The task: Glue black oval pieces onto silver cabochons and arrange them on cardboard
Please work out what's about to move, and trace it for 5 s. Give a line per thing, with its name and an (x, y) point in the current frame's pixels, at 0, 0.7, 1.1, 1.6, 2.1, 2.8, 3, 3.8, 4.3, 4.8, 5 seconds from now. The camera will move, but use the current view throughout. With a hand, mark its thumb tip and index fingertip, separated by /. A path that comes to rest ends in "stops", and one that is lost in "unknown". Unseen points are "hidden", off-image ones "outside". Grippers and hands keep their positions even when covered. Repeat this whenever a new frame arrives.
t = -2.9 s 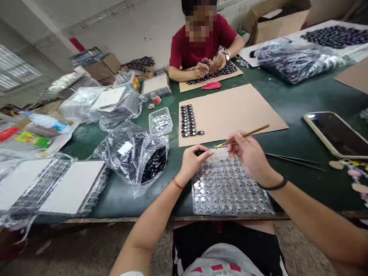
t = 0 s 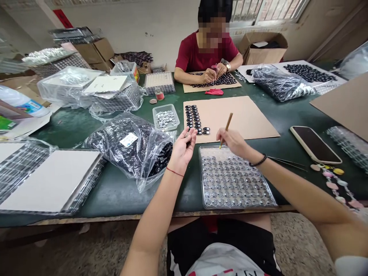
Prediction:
wooden pick-up stick: (227, 129) (247, 135) (251, 139) (237, 147) (244, 144) (265, 134) (260, 133) (257, 137) (257, 138) (263, 138) (255, 134)
black oval piece: hidden hidden hidden hidden hidden hidden hidden (222, 147) (224, 146) (228, 154) (226, 151)
silver cabochon: hidden (227, 145) (234, 146) (229, 144) (224, 141) (235, 137) (231, 137) (228, 139) (229, 142) (232, 141) (230, 144)
left hand: (191, 136)/(188, 128) (212, 141)/(208, 133) (218, 139)/(217, 137) (222, 147)/(218, 153) (218, 140)/(214, 146) (214, 136)/(211, 133) (178, 117)/(177, 117) (222, 142)/(222, 143) (225, 143)/(222, 147) (231, 149)/(222, 152) (228, 146)/(220, 150)
right hand: (221, 128)/(217, 141) (240, 134)/(231, 142) (245, 138)/(234, 145) (233, 147)/(228, 149) (234, 144)/(229, 145) (253, 132)/(243, 137) (252, 132)/(242, 137) (247, 136)/(238, 141) (248, 136)/(239, 142) (251, 136)/(243, 141) (248, 133)/(240, 140)

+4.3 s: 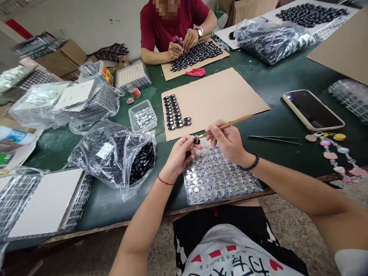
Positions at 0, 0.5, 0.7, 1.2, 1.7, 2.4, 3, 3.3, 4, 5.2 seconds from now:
wooden pick-up stick: (226, 126) (231, 125) (222, 122) (218, 124) (227, 123) (222, 141) (218, 139) (218, 140) (211, 148) (199, 127)
black oval piece: (196, 140) (202, 148) (199, 145) (197, 146) (195, 147) (193, 144) (194, 143) (194, 144) (191, 143) (189, 137)
left hand: (195, 137)/(196, 141) (203, 143)/(196, 146) (199, 140)/(194, 145) (198, 142)/(193, 141) (204, 146)/(200, 147) (199, 144)/(200, 141) (202, 146)/(200, 139) (203, 146)/(202, 139) (198, 141)/(200, 138) (187, 140)/(184, 134)
right hand: (213, 127)/(209, 134) (217, 126)/(211, 132) (214, 122)/(209, 132) (212, 122)/(208, 133) (215, 123)/(209, 133) (207, 144)/(204, 149) (205, 142)/(202, 145) (205, 142)/(202, 145) (200, 148)/(198, 150) (195, 137)/(194, 135)

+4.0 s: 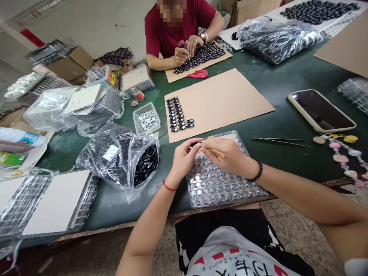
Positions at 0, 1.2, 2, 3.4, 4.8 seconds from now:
wooden pick-up stick: (214, 151) (203, 130) (187, 105) (218, 143) (233, 132)
black oval piece: (194, 146) (196, 137) (189, 118) stops
black oval piece: hidden hidden hidden (190, 149) (200, 149)
left hand: (201, 144)/(203, 140) (191, 142)/(187, 137) (158, 135)/(157, 129) (199, 144)/(200, 150) (210, 152)/(206, 148)
right hand: (204, 151)/(202, 153) (199, 139)/(198, 137) (185, 110)/(188, 117) (206, 146)/(206, 147) (216, 134)/(213, 141)

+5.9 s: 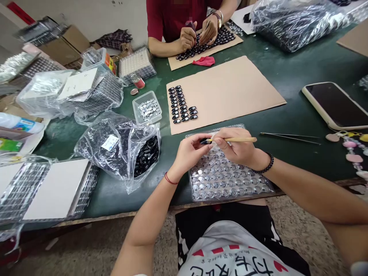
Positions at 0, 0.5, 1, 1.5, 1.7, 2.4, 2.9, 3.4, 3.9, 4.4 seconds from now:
wooden pick-up stick: (233, 140) (227, 147) (217, 127) (219, 121) (204, 103) (191, 88) (222, 115) (219, 132) (209, 150) (222, 128)
black oval piece: (205, 142) (202, 143) (200, 138) (205, 132) (199, 114) (189, 106) stops
handful of black oval pieces: hidden hidden hidden hidden hidden hidden (130, 154) (158, 149) (167, 141) (175, 142)
left hand: (213, 146)/(213, 138) (210, 141)/(211, 137) (205, 137)/(207, 136) (194, 141)/(199, 133) (158, 148)/(164, 146) (151, 153)/(154, 151) (135, 146)/(136, 147) (153, 140)/(152, 138) (164, 127)/(165, 126) (180, 129)/(180, 124)
right hand: (215, 140)/(213, 144) (211, 146)/(211, 149) (210, 133)/(213, 134) (208, 135)/(206, 126) (199, 116)/(199, 114) (189, 95)/(191, 98) (216, 119)/(211, 131) (209, 135)/(208, 144) (202, 154)/(191, 153) (211, 131)/(204, 137)

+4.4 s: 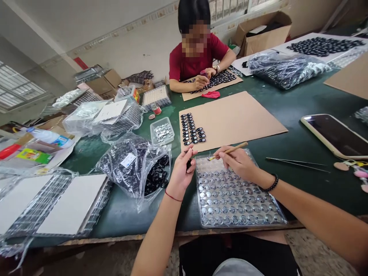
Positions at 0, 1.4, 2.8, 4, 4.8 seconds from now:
wooden pick-up stick: (230, 151) (225, 161) (245, 136) (231, 162) (226, 169)
silver cabochon: (209, 159) (211, 157) (217, 143) (211, 161) hidden
left hand: (193, 150)/(193, 146) (209, 160)/(208, 155) (173, 131)/(171, 129) (213, 165)/(212, 159) (210, 160)/(213, 158)
right hand: (220, 153)/(214, 158) (218, 162)/(214, 162) (238, 135)/(233, 140) (221, 163)/(217, 166) (217, 169)/(214, 170)

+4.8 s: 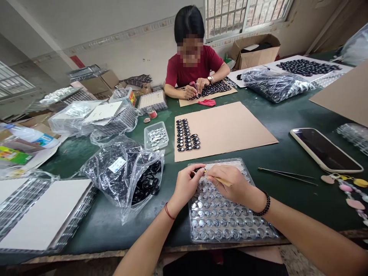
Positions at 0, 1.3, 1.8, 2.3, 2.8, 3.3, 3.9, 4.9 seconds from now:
wooden pick-up stick: (219, 179) (209, 134) (193, 127) (224, 146) (229, 164) (229, 173) (236, 169) (248, 163)
black oval piece: (194, 172) (201, 145) (192, 134) stops
black oval piece: hidden hidden (170, 162) (181, 162) hidden hidden hidden hidden
silver cabochon: hidden hidden hidden hidden (215, 172) (210, 173) (212, 167) (214, 162)
left hand: (203, 169)/(206, 167) (178, 161)/(178, 160) (173, 161)/(172, 156) (182, 159)/(183, 162) (205, 170)/(203, 177) (207, 174)/(207, 165) (201, 167)/(202, 174) (198, 159)/(196, 168)
right hand: (210, 179)/(207, 179) (201, 144)/(200, 143) (193, 132)/(192, 133) (217, 142)/(218, 153) (219, 166)/(221, 173) (217, 176)/(216, 178) (221, 171)/(217, 170) (233, 163)/(227, 166)

